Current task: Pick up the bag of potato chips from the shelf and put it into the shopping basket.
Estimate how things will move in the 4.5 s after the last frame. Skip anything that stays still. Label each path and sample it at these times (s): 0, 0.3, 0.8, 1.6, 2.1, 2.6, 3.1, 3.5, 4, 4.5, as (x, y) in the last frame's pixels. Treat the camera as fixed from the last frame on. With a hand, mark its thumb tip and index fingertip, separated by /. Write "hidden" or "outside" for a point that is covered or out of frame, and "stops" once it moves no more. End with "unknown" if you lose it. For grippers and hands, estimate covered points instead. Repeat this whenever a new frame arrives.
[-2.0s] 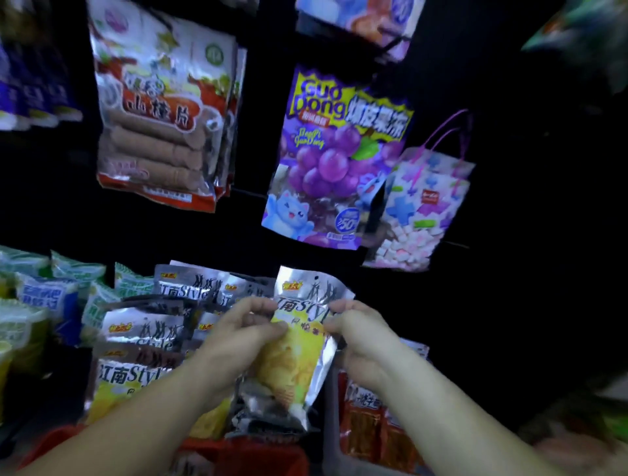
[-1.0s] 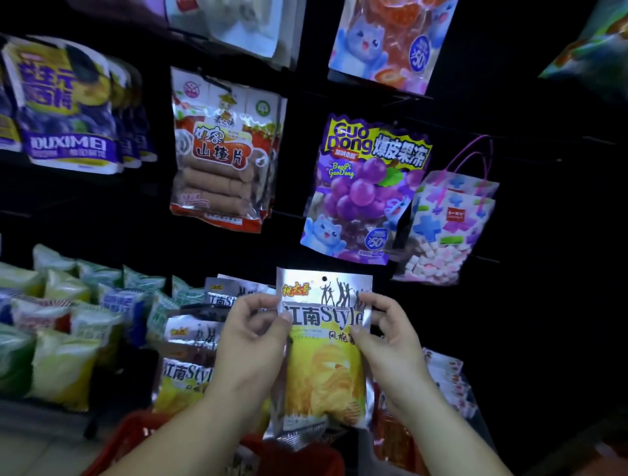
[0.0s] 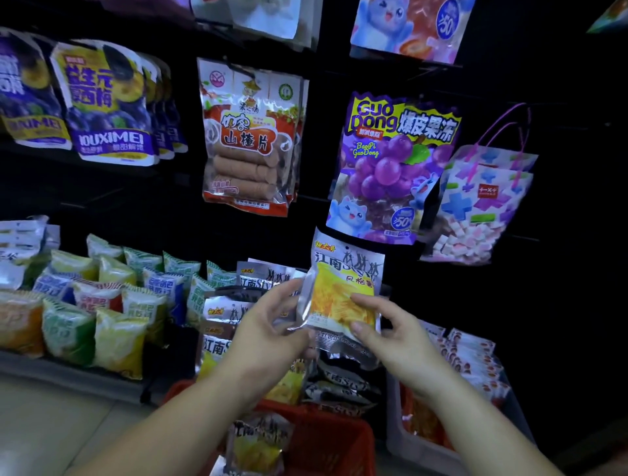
silver and yellow potato chip bag: (341, 297) (340, 305) (337, 332) (334, 327) (370, 308) (349, 348) (348, 337) (348, 337) (348, 337) hidden
silver and yellow potato chip bag: hidden hidden hidden (362, 297) (362, 297) (362, 297) (353, 305) (350, 308) (362, 282) (362, 300)
left hand: (313, 329)/(304, 276) (342, 358)/(365, 335) (320, 330)/(310, 280) (345, 319)/(326, 289) (347, 306)/(344, 301) (335, 338)/(343, 329) (334, 320)/(343, 315) (332, 319)/(340, 315) (347, 311)/(340, 287) (360, 299)/(342, 287)
right hand: (347, 323)/(350, 296) (341, 307)/(347, 295) (359, 339)/(355, 305) (354, 348)/(356, 323) (379, 294)/(389, 281) (365, 357)/(358, 354) (364, 307)/(377, 289) (367, 308)/(370, 301) (387, 298)/(393, 304) (360, 315)/(408, 259)

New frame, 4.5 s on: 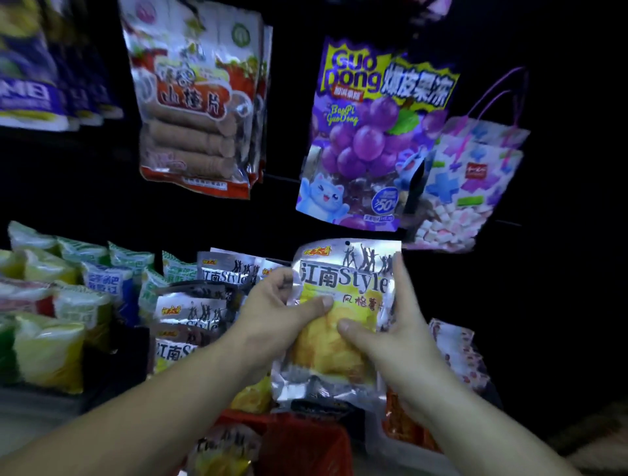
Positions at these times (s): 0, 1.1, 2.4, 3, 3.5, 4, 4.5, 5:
silver and yellow potato chip bag: (339, 324) (236, 339) (303, 320) (280, 351) (278, 401) (282, 402) (299, 379) (320, 380)
left hand: (335, 299)/(314, 282) (259, 343)/(213, 266) (283, 387)/(305, 348) (253, 331)/(235, 268) (252, 341)/(246, 293) (240, 330)/(228, 266) (274, 339)/(251, 288) (310, 417)/(285, 345)
right hand: (336, 318)/(394, 248) (273, 376)/(316, 282) (289, 348)/(309, 284) (305, 360)/(305, 306) (294, 349)/(306, 303) (294, 360)/(312, 294) (302, 366)/(317, 304) (293, 444)/(319, 352)

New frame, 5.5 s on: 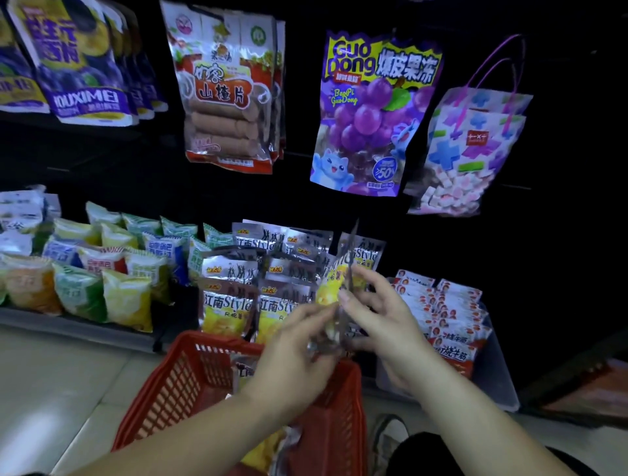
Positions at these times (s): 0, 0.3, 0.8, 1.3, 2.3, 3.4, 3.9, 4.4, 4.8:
silver and yellow potato chip bag: (337, 294) (341, 298) (343, 271) (350, 264) (359, 297) hidden hidden hidden hidden
silver and yellow potato chip bag: (363, 255) (363, 255) (363, 255) (363, 255) (354, 254) (357, 251) (311, 311) (327, 299) (336, 299)
left hand: (336, 347)/(347, 308) (323, 318)/(319, 287) (313, 277)/(323, 258) (320, 281)/(332, 277) (338, 276)/(343, 266) (345, 262)/(339, 238) (308, 288)/(300, 268) (291, 272)/(300, 238) (324, 268)/(314, 233)
right hand: (339, 298)/(347, 270) (357, 311)/(358, 277) (364, 250)/(378, 231) (364, 266)/(365, 266) (357, 255)/(362, 248) (363, 255)/(373, 239) (319, 288)/(330, 265) (319, 285)/(316, 240) (326, 277)/(349, 229)

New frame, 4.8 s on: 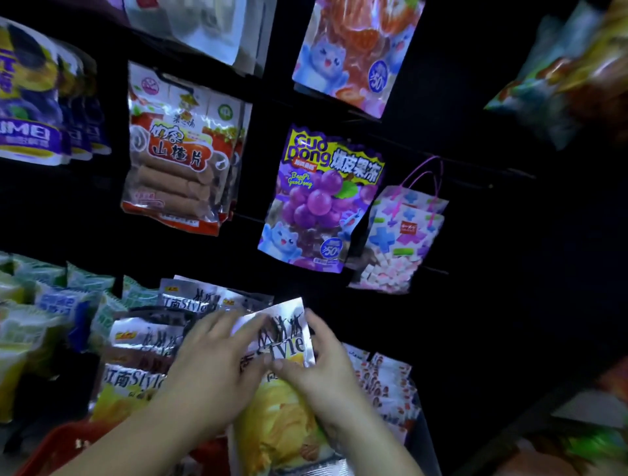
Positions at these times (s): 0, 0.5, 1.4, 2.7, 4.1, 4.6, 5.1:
silver and yellow potato chip bag: (280, 398) (283, 373) (281, 352) (265, 360) (325, 373) (295, 329) (298, 361)
left hand: (267, 352)/(259, 308) (267, 333)/(243, 286) (276, 369)/(238, 290) (246, 344)/(237, 299) (309, 351)/(300, 348) (287, 375)/(288, 361) (276, 391)/(281, 381)
right hand: (268, 360)/(296, 306) (285, 346)/(323, 298) (305, 336)/(327, 308) (288, 356)/(289, 324) (351, 344)/(353, 361) (308, 321)/(304, 322) (305, 348)/(304, 356)

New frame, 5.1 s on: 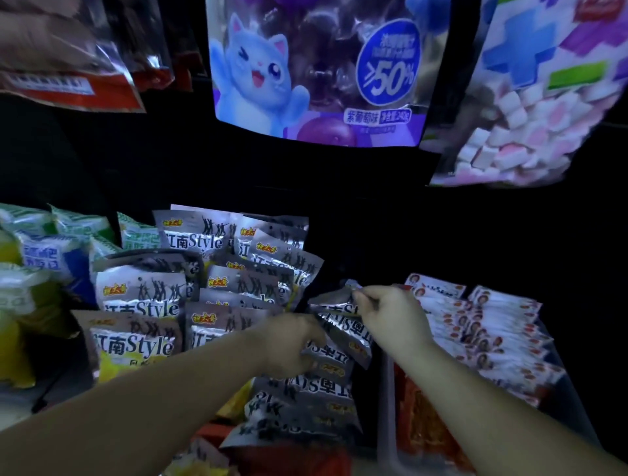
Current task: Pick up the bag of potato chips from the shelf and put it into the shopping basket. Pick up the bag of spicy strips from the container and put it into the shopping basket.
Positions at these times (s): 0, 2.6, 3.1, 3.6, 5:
silver and yellow potato chip bag: hidden (333, 305) (345, 272) stops
silver and yellow potato chip bag: (343, 319) (354, 236) stops
stack of silver potato chip bags: (299, 407) hidden (308, 367) (305, 366) (306, 362)
red spicy strips packet: (420, 417) (420, 417) (420, 417) (420, 417) (435, 413)
right hand: (356, 294)/(354, 305) (333, 302)/(330, 286) (344, 315)/(349, 305) (390, 359)/(397, 355) (437, 380)/(443, 346)

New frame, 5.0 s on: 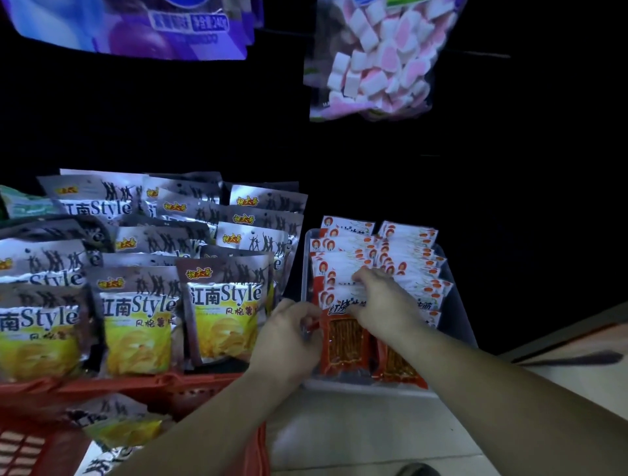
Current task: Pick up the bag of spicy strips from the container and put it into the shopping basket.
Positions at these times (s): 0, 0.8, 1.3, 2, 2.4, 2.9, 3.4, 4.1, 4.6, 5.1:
red spicy strips packet: (344, 334) (350, 308) (371, 305) (336, 290) (361, 316) (364, 281) (370, 280) (361, 317) (345, 318) (345, 316)
left hand: (315, 330)/(323, 313) (328, 301)/(328, 296) (345, 299)/(342, 263) (380, 323)/(362, 268) (342, 330)/(320, 272) (348, 296)/(326, 251) (349, 306)/(324, 243) (310, 319)/(315, 297) (334, 353)/(355, 352) (374, 363)/(366, 348)
right hand: (346, 306)/(352, 277) (352, 269)/(364, 248) (381, 294)/(393, 247) (368, 303)/(345, 288) (372, 308)/(389, 258) (384, 298)/(390, 248) (395, 289)/(402, 235) (368, 301)/(366, 289) (364, 353)/(349, 341) (357, 293)/(361, 284)

